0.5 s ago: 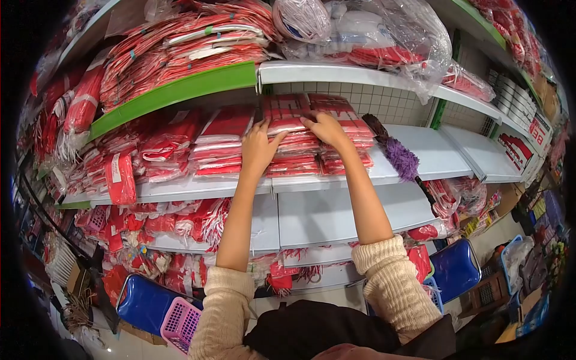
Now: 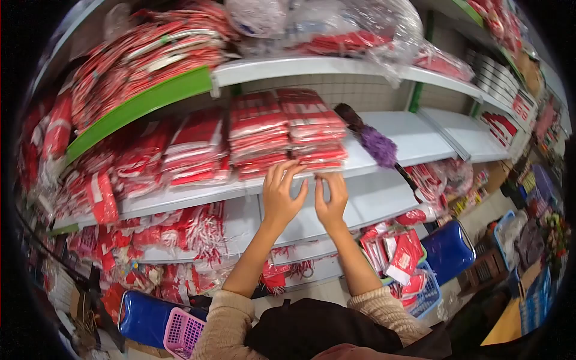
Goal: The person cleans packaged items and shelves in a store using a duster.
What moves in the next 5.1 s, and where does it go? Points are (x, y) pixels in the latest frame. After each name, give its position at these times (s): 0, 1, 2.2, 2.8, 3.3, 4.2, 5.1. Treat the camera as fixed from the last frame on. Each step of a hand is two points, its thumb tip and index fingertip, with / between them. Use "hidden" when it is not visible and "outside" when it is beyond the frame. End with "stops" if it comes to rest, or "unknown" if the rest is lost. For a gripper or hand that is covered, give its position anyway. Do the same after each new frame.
purple and brown feather duster: (375, 144) (375, 144) (375, 144) (375, 144) (375, 144) (378, 146) (368, 231)
red plastic packet with 60x90 label: hidden hidden hidden (423, 297) (466, 239) (373, 202) (359, 197)
left hand: (305, 181)/(303, 167) (422, 269)/(423, 264) (408, 284)/(409, 277) (422, 296)/(420, 289) (458, 239)/(458, 233) (354, 199)/(374, 188) (333, 198)/(352, 195)
right hand: (322, 179)/(320, 174) (421, 286)/(424, 284) (411, 295)/(408, 295) (423, 303)/(422, 302) (465, 249)/(470, 249) (408, 178)/(415, 167) (404, 236)/(405, 233)

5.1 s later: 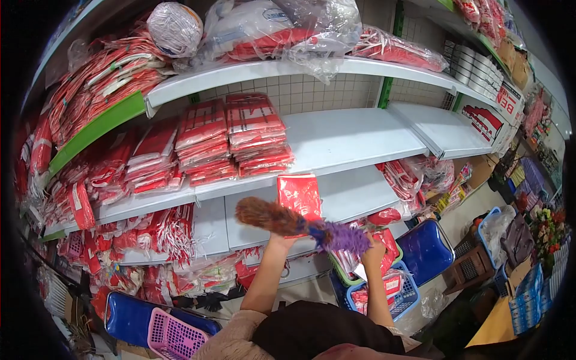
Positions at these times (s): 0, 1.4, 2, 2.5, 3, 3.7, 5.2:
purple and brown feather duster: (326, 234) (347, 147) (356, 140) (356, 140) (356, 140) (361, 166) (353, 206)
red plastic packet with 60x90 label: (300, 202) (312, 198) (314, 200) (314, 192) (309, 204) stops
left hand: (273, 203)/(292, 200) (294, 195)/(308, 188) (297, 198)/(308, 192) (302, 199)/(316, 189) (285, 198)/(310, 183) (280, 194)/(309, 178) (283, 189)/(310, 176)
right hand: (364, 240)/(365, 236) (374, 169)/(382, 161) (333, 195)/(330, 188) (318, 210)/(316, 199) (347, 181)/(348, 170) (368, 203)/(376, 194) (366, 231)/(372, 229)

